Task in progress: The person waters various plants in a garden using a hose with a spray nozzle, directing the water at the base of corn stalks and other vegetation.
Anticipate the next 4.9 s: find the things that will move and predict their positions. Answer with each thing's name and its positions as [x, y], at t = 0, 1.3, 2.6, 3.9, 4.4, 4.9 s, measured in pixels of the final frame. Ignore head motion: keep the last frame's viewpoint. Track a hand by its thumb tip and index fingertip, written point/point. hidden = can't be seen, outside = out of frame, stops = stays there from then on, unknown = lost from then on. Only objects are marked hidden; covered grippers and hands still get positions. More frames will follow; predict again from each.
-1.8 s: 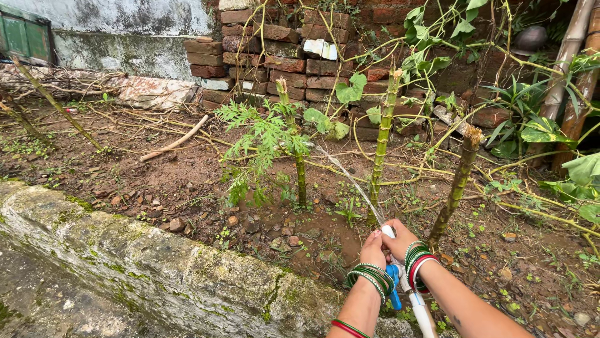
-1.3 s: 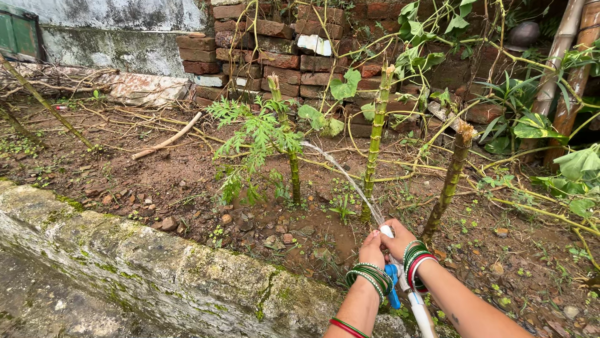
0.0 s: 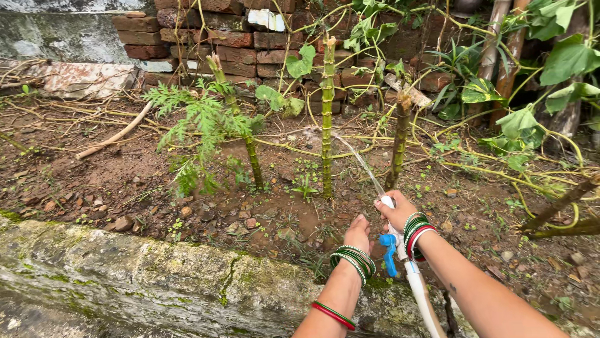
white hose with blue-valve nozzle: [399, 244] [489, 243] outside outside outside outside
left hand: [362, 218]/[363, 215] [495, 268]/[499, 272] outside outside outside outside
right hand: [375, 203]/[383, 201] [474, 196]/[478, 198] outside outside outside outside

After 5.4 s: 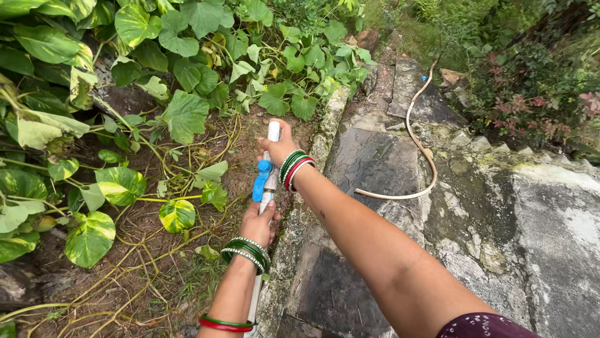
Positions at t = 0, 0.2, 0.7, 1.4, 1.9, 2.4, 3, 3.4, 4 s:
white hose with blue-valve nozzle: [268, 175] [296, 163] [352, 157] [365, 177] [362, 191] [358, 192] [353, 196] [351, 187] [349, 197]
tan and white hose length: [426, 152] [426, 152] [426, 152] [426, 152] [426, 152] [426, 152] [434, 166] [427, 154] [429, 155]
left hand: [274, 201]/[273, 204] [301, 187]/[300, 190] [357, 178]/[352, 175] [366, 192]/[363, 189] [367, 193]/[355, 188] [365, 201]/[354, 188] [353, 200]/[349, 188] [354, 187]/[349, 187] [353, 185]/[355, 188]
right hand: [260, 140]/[273, 121] [289, 134]/[300, 117] [348, 132]/[354, 119] [365, 154]/[370, 149] [361, 177]/[364, 173] [359, 190]/[356, 192] [366, 190]/[364, 184] [362, 182]/[362, 177] [361, 179]/[361, 175]

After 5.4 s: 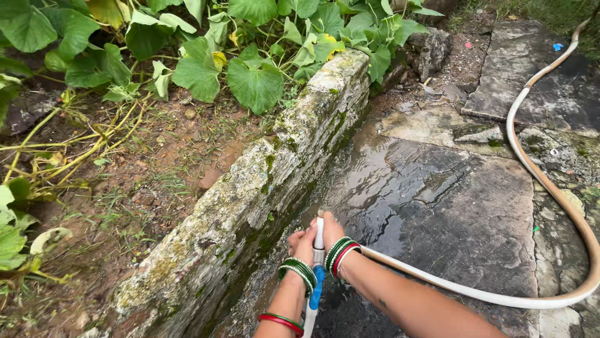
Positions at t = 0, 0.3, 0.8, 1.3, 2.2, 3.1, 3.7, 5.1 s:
white hose with blue-valve nozzle: [318, 268] [317, 282] [334, 272] [255, 208] [235, 195] [227, 195] [213, 193] [199, 194]
left hand: [315, 229]/[307, 233] [323, 208]/[330, 210] [324, 264]/[340, 285] [238, 202]/[259, 233] [212, 191]/[240, 222] [202, 188]/[232, 219] [189, 189]/[221, 217] [171, 191]/[205, 216]
right hand: [326, 213]/[313, 225] [326, 210]/[316, 223] [343, 214]/[331, 227] [262, 147]/[253, 164] [239, 133]/[229, 155] [227, 131]/[219, 153] [210, 127]/[201, 150] [188, 130]/[183, 148]

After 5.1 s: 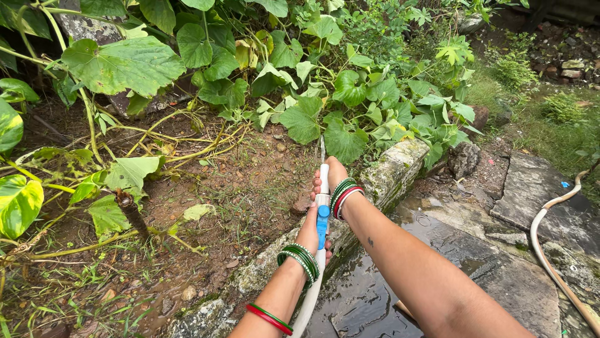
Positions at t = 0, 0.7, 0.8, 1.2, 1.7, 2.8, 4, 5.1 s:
white hose with blue-valve nozzle: [323, 212] [328, 213] [328, 213] [321, 211] [301, 199] [269, 223] [276, 218] [319, 228]
left hand: [312, 203]/[327, 231] [317, 204]/[330, 235] [317, 204]/[331, 234] [310, 203]/[324, 233] [295, 167]/[296, 174] [247, 164]/[255, 160] [262, 177]/[267, 177] [315, 201]/[319, 205]
right hand: [324, 162]/[318, 174] [333, 164]/[326, 177] [333, 163]/[325, 177] [326, 159]/[317, 174] [307, 141]/[299, 149] [248, 137]/[244, 148] [258, 167]/[259, 160] [313, 184]/[314, 181]

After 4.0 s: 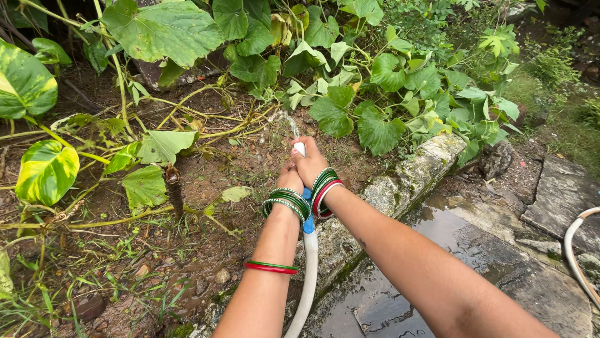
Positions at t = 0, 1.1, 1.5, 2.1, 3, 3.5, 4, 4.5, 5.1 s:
white hose with blue-valve nozzle: [307, 207] [346, 220] [357, 224] [400, 260] outside outside outside outside [429, 333]
tan and white hose length: [574, 263] [574, 263] [574, 263] [574, 263] [574, 263] [574, 263] [574, 263] [574, 263] outside
left hand: [293, 162]/[297, 163] [343, 191]/[345, 195] [360, 197]/[368, 197] [413, 226]/[418, 227] outside outside outside/[445, 319] [424, 326]/[424, 323] [430, 316]/[432, 328]
right hand: [295, 151]/[296, 144] [345, 173]/[346, 170] [364, 182]/[365, 178] [416, 215]/[419, 212] outside [518, 335]/[521, 328] [456, 303]/[455, 301] [437, 301]/[424, 300] [431, 319]/[431, 301]

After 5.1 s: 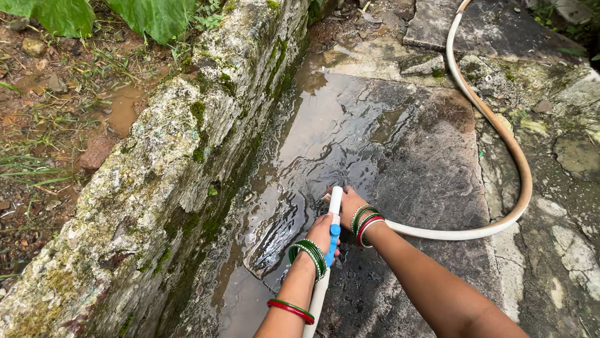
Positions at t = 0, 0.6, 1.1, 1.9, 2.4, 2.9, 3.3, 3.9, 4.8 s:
white hose with blue-valve nozzle: [334, 231] [350, 240] [391, 221] [365, 233] [392, 254] [405, 273] [398, 270] [373, 255] [115, 137]
left hand: [329, 215]/[336, 223] [354, 219]/[361, 240] unknown
right hand: [334, 214]/[330, 194] [366, 223]/[371, 212] [407, 200]/[376, 203] [394, 191]/[368, 207] [435, 203]/[410, 216] [457, 219]/[429, 231] [447, 214]/[420, 221] [409, 185]/[393, 193] [10, 10]/[23, 48]

